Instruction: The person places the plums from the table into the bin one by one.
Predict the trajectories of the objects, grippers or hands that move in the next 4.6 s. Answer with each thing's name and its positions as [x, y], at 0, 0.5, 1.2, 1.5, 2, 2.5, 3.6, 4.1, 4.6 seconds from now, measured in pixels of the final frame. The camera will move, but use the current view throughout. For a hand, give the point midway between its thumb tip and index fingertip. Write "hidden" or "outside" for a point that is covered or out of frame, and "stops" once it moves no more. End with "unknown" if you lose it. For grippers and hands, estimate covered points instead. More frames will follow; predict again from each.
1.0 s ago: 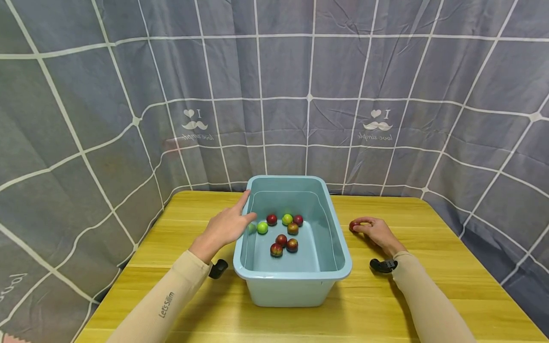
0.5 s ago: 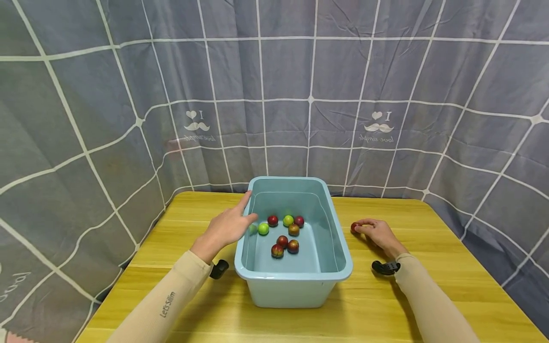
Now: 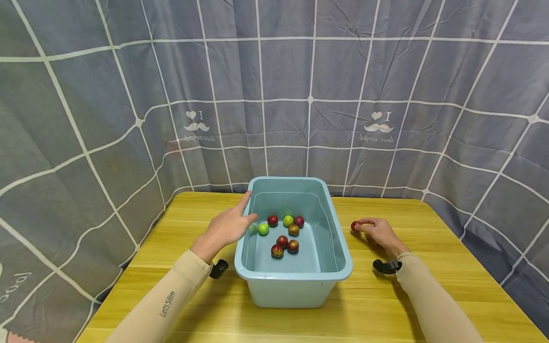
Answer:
small dark red plum: [355, 226] [356, 219] [355, 205] [352, 200] [343, 192] [331, 187] [299, 193] [287, 199] [281, 231]
right hand: [353, 225] [355, 219] [353, 205] [350, 200] [341, 192] [329, 188] [295, 195] [284, 201] [280, 200]

